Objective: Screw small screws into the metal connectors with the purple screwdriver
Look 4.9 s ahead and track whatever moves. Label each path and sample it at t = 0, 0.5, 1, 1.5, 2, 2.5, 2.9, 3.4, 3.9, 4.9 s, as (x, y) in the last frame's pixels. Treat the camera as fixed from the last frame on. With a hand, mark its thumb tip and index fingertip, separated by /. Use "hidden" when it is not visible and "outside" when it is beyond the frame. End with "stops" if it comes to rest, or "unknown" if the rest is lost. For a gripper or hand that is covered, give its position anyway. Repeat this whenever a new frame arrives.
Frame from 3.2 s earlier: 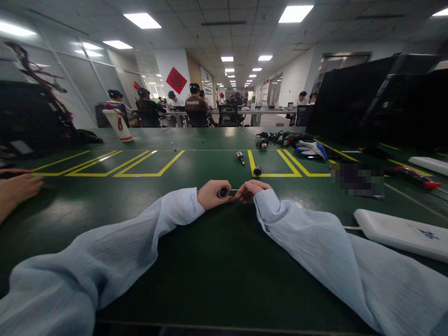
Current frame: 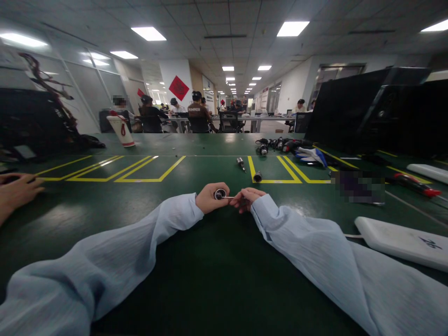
purple screwdriver: (242, 198) (246, 196) (248, 191) (251, 190) (268, 172) (258, 171) (252, 171) (248, 170) (249, 170) (259, 166)
round metal connector: (220, 194) (220, 195) (215, 187) (206, 176) (233, 179) (247, 175) (247, 171) (241, 171) (243, 172) (249, 172)
round metal connector: (241, 163) (241, 163) (241, 163) (241, 163) (241, 163) (241, 163) (239, 163) (230, 161) (209, 186) (213, 196)
left hand: (230, 201)/(227, 199) (233, 197)/(228, 200) (224, 181)/(221, 191) (215, 180)/(210, 177) (240, 187)/(238, 177) (246, 175)/(241, 167) (241, 164)/(240, 160) (228, 164)/(229, 163) (203, 190)/(207, 185) (217, 203)/(222, 194)
right hand: (241, 190)/(237, 199) (247, 186)/(243, 195) (252, 183)/(249, 192) (241, 186)/(242, 190) (262, 166)/(260, 167) (251, 169)/(254, 169) (244, 177)/(249, 171) (248, 177)/(246, 170) (250, 177)/(246, 171) (255, 174)/(255, 170)

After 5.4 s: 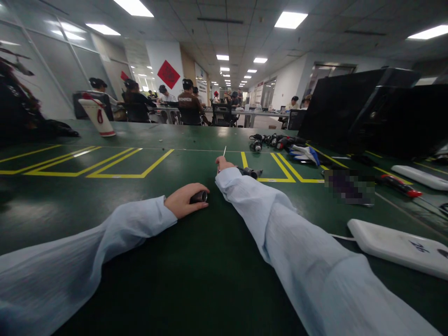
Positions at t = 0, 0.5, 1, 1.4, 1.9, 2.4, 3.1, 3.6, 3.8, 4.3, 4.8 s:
purple screwdriver: (223, 159) (222, 155) (211, 186) (222, 219) (237, 219) (252, 213) (253, 205) (254, 202) (253, 196) (241, 225) (226, 231)
round metal connector: (200, 196) (199, 198) (197, 203) (204, 220) (204, 216) (205, 212) (199, 206) stops
left hand: (208, 204)/(210, 194) (206, 206)/(209, 196) (204, 212)/(207, 202) (209, 226)/(211, 217) (212, 216)/(216, 215) (205, 217)/(213, 206) (205, 215)/(210, 197) (207, 219)/(211, 200) (205, 217)/(209, 198) stops
right hand: (219, 168)/(216, 162) (210, 163)/(217, 159) (206, 199)/(206, 190) (216, 239)/(211, 217) (226, 226)/(223, 212) (237, 205)/(236, 216) (241, 198)/(240, 208) (246, 198)/(246, 202) (241, 194)/(242, 203) (226, 223)/(221, 226) (214, 230)/(207, 229)

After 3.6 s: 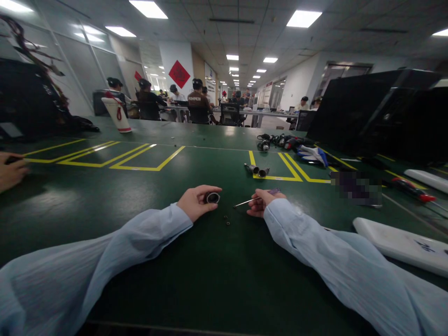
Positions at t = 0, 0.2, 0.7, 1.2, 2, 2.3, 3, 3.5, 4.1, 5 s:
purple screwdriver: (262, 196) (261, 190) (250, 213) (237, 218) (245, 207) (245, 206) (247, 199) (245, 208) (234, 226) (257, 202)
right hand: (254, 192)/(254, 195) (249, 188)/(250, 196) (237, 209)/(232, 213) (226, 216)/(220, 215) (229, 207)/(226, 210) (229, 206)/(226, 208) (235, 197)/(231, 199) (230, 206)/(225, 208) (223, 221)/(218, 220) (242, 193)/(245, 212)

